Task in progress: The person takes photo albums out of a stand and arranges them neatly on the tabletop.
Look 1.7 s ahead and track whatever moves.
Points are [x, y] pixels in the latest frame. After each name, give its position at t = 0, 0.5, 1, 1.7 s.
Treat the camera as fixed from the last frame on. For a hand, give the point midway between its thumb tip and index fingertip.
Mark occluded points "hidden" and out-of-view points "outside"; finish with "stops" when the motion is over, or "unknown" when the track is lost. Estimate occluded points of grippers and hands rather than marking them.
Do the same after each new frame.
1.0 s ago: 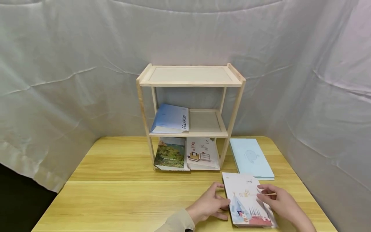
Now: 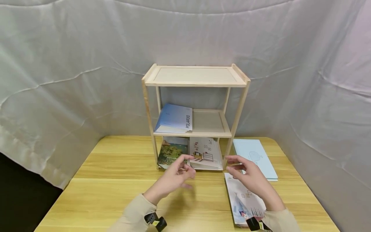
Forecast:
left hand: [196, 165] [178, 150] [165, 141] [161, 136]
right hand: [227, 163] [214, 151] [207, 137] [200, 123]

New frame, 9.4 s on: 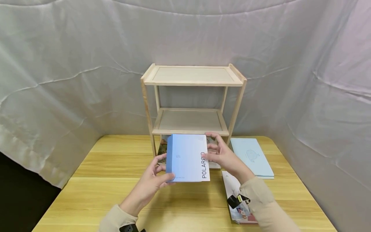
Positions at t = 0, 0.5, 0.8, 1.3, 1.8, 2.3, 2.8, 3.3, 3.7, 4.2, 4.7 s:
blue Polaroid photo album: [188, 158] [192, 171] [194, 177] [195, 184] [196, 190] [196, 192] stops
left hand: [172, 164] [177, 177] [178, 183] [180, 191] [181, 197] stops
right hand: [204, 145] [207, 157] [208, 163] [209, 170] [208, 176] [209, 179] [207, 181] stops

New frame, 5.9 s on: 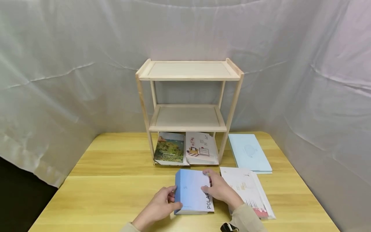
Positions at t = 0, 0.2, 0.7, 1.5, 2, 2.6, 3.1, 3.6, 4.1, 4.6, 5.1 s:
left hand: [180, 195] [181, 193] [181, 173] [185, 157] [185, 152] [185, 150] [186, 151] [187, 153] [188, 153] [191, 152] [193, 150]
right hand: [203, 179] [203, 179] [209, 166] [207, 151] [202, 143] [204, 137] [205, 138] [204, 143] stops

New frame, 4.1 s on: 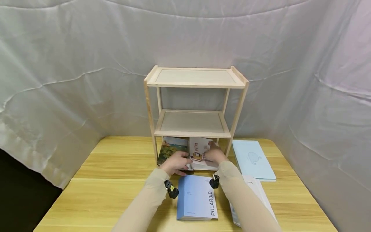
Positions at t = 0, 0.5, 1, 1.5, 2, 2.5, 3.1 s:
left hand: [192, 158] [195, 157] [197, 155] [196, 153] [195, 149] [192, 149] [186, 149]

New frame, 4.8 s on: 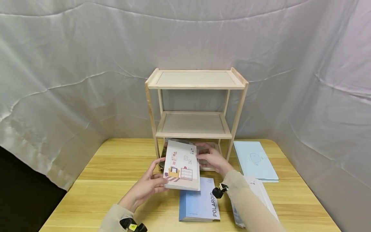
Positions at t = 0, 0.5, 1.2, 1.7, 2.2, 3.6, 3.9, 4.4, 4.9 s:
white photo album with room furniture illustration: [182, 164] [178, 171] [174, 179] [167, 183] [158, 187] [149, 194] stops
left hand: [168, 169] [162, 175] [157, 184] [151, 189] [141, 194] [135, 200] stops
right hand: [197, 150] [192, 156] [189, 161] [183, 165] [174, 168] [164, 177] [164, 178] stops

